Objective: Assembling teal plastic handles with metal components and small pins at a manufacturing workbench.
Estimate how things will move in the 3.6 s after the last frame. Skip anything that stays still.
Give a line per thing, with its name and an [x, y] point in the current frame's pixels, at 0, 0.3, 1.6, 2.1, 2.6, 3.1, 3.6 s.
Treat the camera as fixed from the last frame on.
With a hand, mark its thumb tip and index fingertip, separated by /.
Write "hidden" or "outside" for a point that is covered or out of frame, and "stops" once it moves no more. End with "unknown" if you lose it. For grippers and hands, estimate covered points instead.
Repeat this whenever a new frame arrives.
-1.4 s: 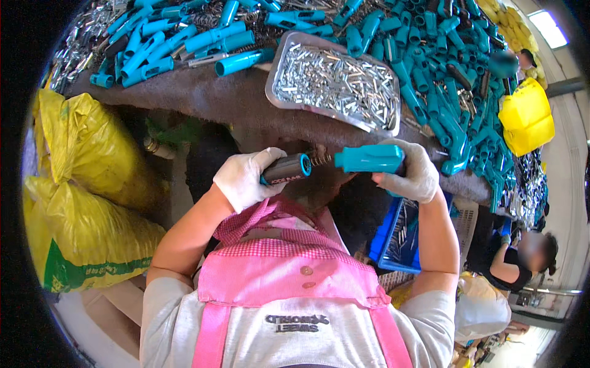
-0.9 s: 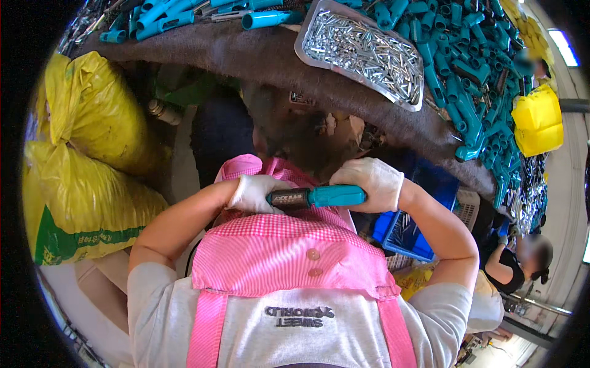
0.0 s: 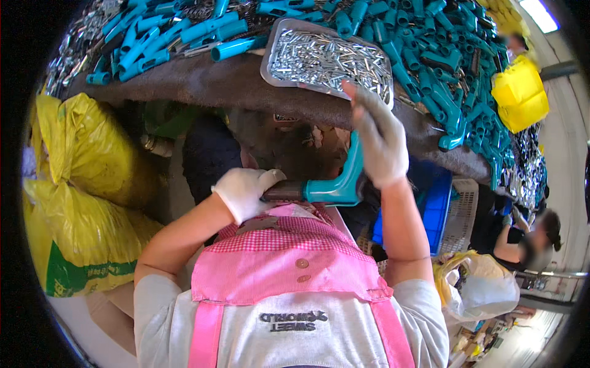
teal pistol-grip handle: [344, 187] [335, 174] [325, 188] [309, 162] [279, 162] [281, 196] [231, 161]
metal barrel with black and teal sleeve: [280, 191] [274, 184] [253, 122] [262, 80] [270, 97] [296, 140] [307, 152]
left hand: [271, 202]/[274, 174] [275, 196]/[276, 170] [266, 106]/[280, 107] [253, 48]/[266, 46] [253, 74]/[281, 71] [292, 126]/[313, 125] [319, 162]/[326, 152]
right hand: [360, 116]/[346, 98] [381, 111]/[360, 89] [340, 143]/[289, 163] [325, 155]/[299, 138] [411, 75]/[407, 71] [400, 73]/[402, 67] [379, 141]/[372, 126]

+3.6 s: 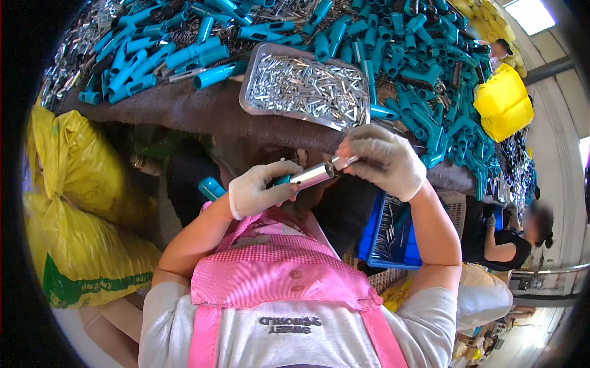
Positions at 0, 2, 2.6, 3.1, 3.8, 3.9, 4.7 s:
teal pistol-grip handle: [212, 190] [164, 210] [162, 216] [157, 210] [286, 233] [286, 232] hidden
metal barrel with black and teal sleeve: [284, 179] [247, 206] [243, 209] [247, 212] [272, 222] [273, 220] [261, 200]
small cylindrical metal insert: [344, 163] [296, 201] [294, 205] [301, 205] hidden hidden hidden
left hand: [295, 190]/[303, 179] [260, 215]/[259, 196] [258, 220]/[258, 204] [257, 220]/[255, 201] [269, 219]/[269, 218] [274, 217]/[273, 217] [268, 183]/[269, 191]
right hand: [353, 168]/[345, 154] [302, 205]/[296, 179] [299, 215]/[294, 186] [296, 215]/[294, 200] [282, 243]/[288, 223] [284, 240]/[288, 220] [265, 212]/[269, 195]

